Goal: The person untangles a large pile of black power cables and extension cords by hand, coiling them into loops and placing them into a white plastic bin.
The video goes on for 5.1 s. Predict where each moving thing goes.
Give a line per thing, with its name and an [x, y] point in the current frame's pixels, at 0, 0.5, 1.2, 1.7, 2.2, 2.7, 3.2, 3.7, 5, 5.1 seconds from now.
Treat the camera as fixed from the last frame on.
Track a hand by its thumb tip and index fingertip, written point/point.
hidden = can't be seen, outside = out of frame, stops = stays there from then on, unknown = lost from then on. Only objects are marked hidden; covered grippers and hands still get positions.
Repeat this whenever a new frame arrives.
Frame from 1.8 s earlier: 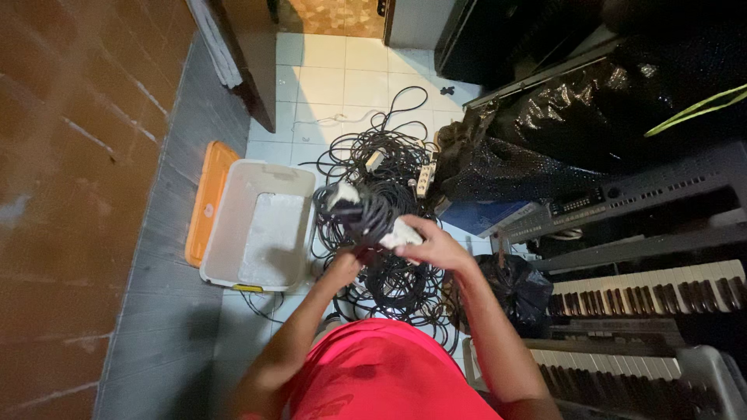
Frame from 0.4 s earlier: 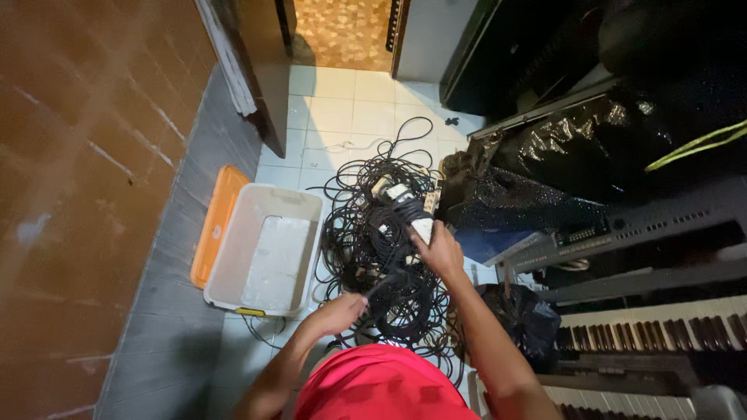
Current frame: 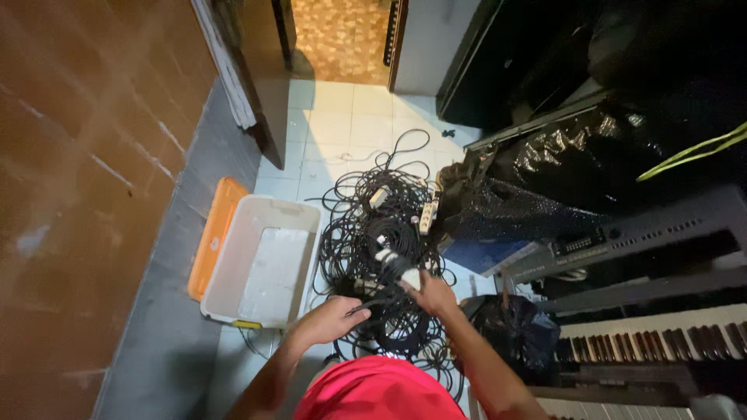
white power strip with black cord: [396, 267] [383, 325] [375, 264] [403, 213] [392, 273] [392, 316] [375, 306] [396, 244] [361, 328] [365, 317]
left hand: [369, 314]/[354, 320] [350, 253]/[341, 254] [378, 284]/[382, 276] [381, 318]/[374, 326] [377, 305]/[363, 304] [383, 287]/[374, 279] [377, 288]/[382, 283] [359, 316]/[358, 326] [369, 288]/[367, 281] [364, 277]/[363, 278]
right hand: [403, 282]/[423, 275] [410, 340]/[406, 315] [402, 295]/[395, 268] [411, 244]/[432, 222] [410, 299]/[420, 273] [421, 338]/[427, 314] [413, 329]/[400, 300] [419, 269]/[423, 253] [395, 344]/[386, 323] [395, 338]/[388, 315]

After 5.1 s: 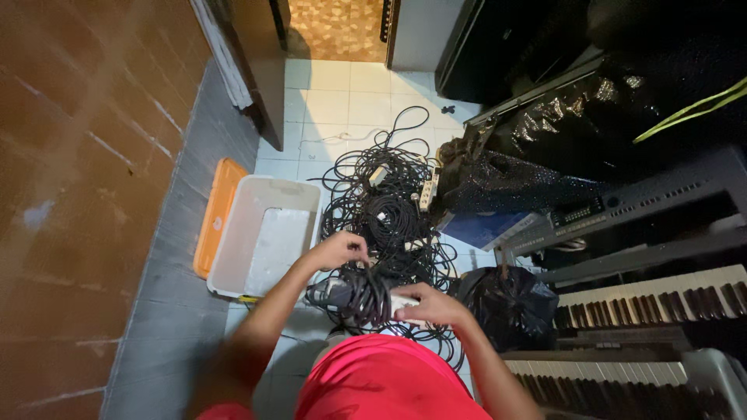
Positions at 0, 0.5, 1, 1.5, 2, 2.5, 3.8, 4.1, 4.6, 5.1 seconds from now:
white power strip with black cord: [366, 297] [371, 280] [371, 260] [372, 261] [389, 246] [388, 236] [392, 260] [386, 305] [376, 314] [381, 300]
left hand: [365, 259]/[364, 259] [366, 285]/[372, 270] [366, 297]/[375, 283] [365, 273]/[372, 264] [352, 274]/[358, 274] [360, 283]/[367, 289] [366, 257]/[361, 251] [362, 210]/[355, 206] [356, 188]/[345, 188] [347, 266]/[338, 275]
right hand: [397, 317]/[389, 295] [401, 298]/[386, 287] [402, 281]/[390, 261] [403, 282]/[391, 263] [416, 270]/[403, 260] [413, 259]/[403, 244] [408, 273]/[418, 266] [405, 314]/[417, 307] [409, 322]/[401, 324] [415, 308]/[401, 286]

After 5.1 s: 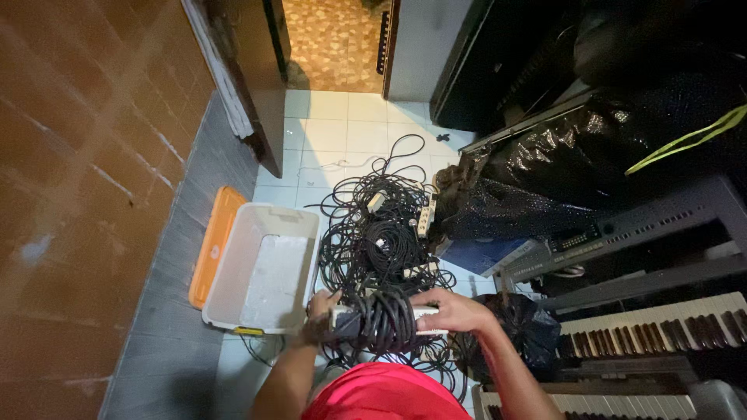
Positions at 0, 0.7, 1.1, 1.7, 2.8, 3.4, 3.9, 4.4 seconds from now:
white power strip with black cord: [382, 321] [363, 325] [371, 287] [378, 251] [395, 256] [393, 300] [374, 323] [373, 295]
left hand: [347, 287]/[339, 296] [350, 273]/[366, 268] [368, 311]/[380, 292] [372, 316]/[375, 325] [362, 335]/[356, 339] [370, 286]/[358, 287] [371, 240]/[362, 243] [379, 293]/[377, 286]
right hand: [416, 329]/[402, 307] [398, 326]/[384, 309] [403, 297]/[389, 286] [405, 271]/[398, 261] [412, 270]/[418, 275] [406, 313]/[413, 298] [400, 332]/[401, 326] [405, 301]/[403, 287]

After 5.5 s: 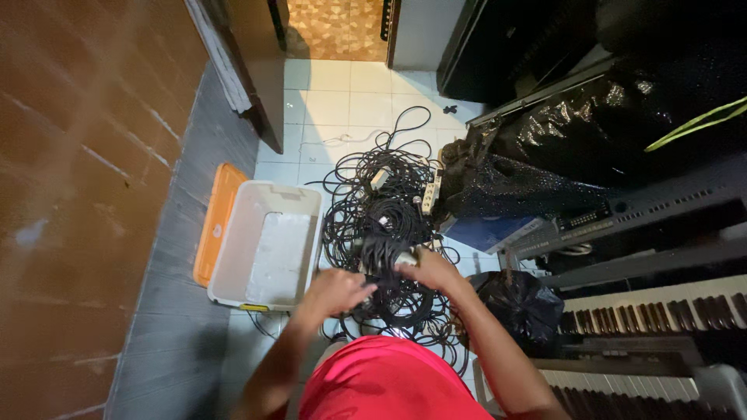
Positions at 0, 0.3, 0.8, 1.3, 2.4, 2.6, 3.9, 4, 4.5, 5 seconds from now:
white power strip with black cord: [385, 257] [384, 301] [361, 306] [368, 275] [383, 298] [383, 306] [361, 298] [361, 296] [364, 283] [374, 271]
left hand: [374, 290]/[356, 289] [369, 294]/[351, 278] [359, 272]/[358, 277] [367, 283]/[367, 281] [383, 292]/[364, 277] [383, 281]/[371, 274] [372, 292]/[379, 282] [373, 291]/[382, 281] [361, 299]/[369, 283] [361, 300]/[363, 289]
right hand: [397, 270]/[413, 256] [398, 301]/[411, 308] [394, 297]/[379, 299] [402, 276]/[387, 271] [406, 296]/[409, 298] [410, 295]/[404, 301] [399, 296]/[378, 294] [399, 295]/[377, 290] [402, 288]/[385, 282] [413, 279]/[397, 270]

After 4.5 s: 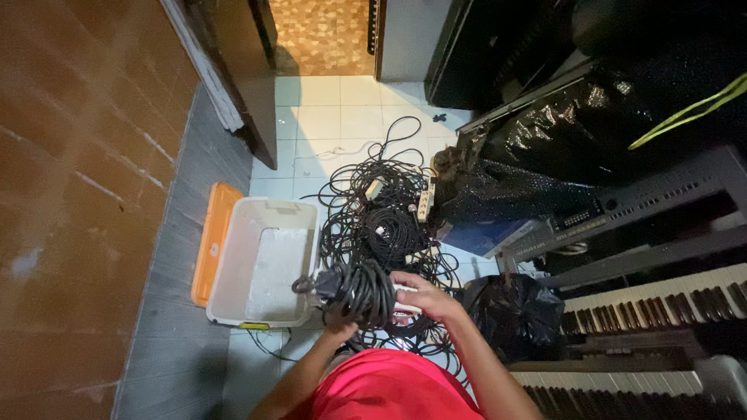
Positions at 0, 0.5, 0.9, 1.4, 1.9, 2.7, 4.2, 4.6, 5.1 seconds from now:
white power strip with black cord: [363, 292] [373, 279] [403, 219] [400, 270] [396, 292] [392, 302] [370, 286] [374, 306] [371, 297]
left hand: [360, 308]/[368, 292] [361, 309]/[362, 297] [361, 322]/[351, 323] [369, 317]/[352, 322] [386, 311]/[364, 305] [350, 291]/[355, 284] [350, 294]/[368, 283] [345, 305]/[357, 287] [376, 298]/[382, 282]
right hand: [400, 295]/[384, 290] [410, 285]/[394, 277] [429, 234]/[427, 238] [416, 282]/[426, 277] [416, 313]/[420, 283] [423, 310]/[423, 303] [401, 323]/[390, 303] [409, 333]/[400, 317] [402, 333]/[396, 315]

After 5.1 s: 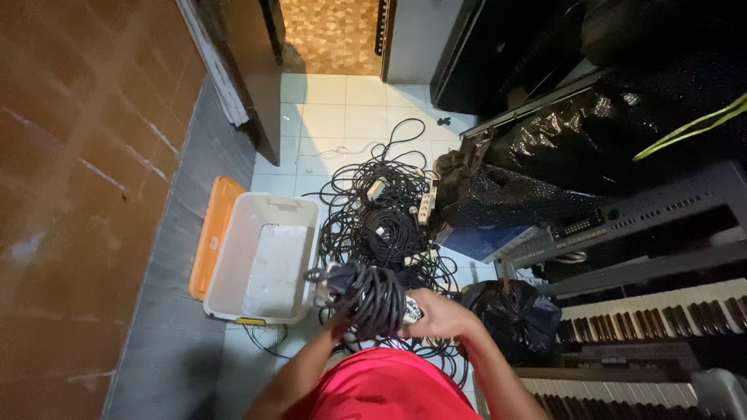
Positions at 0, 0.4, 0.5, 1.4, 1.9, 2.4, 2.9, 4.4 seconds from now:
white power strip with black cord: [371, 299] [390, 248] [398, 231] [388, 313] [389, 300] [385, 303] [378, 308] [374, 311]
left hand: [375, 300]/[381, 285] [375, 300]/[376, 292] [378, 304]/[375, 301] [385, 271]/[380, 258] [384, 261]/[374, 258] [378, 260]/[380, 260] [365, 269]/[377, 261] [342, 238]/[347, 245]
right hand: [402, 335]/[396, 317] [408, 290]/[406, 280] [409, 273]/[418, 270] [420, 317]/[421, 326] [422, 304]/[420, 318] [418, 305]/[418, 320] [412, 311]/[411, 329] [408, 319]/[405, 323]

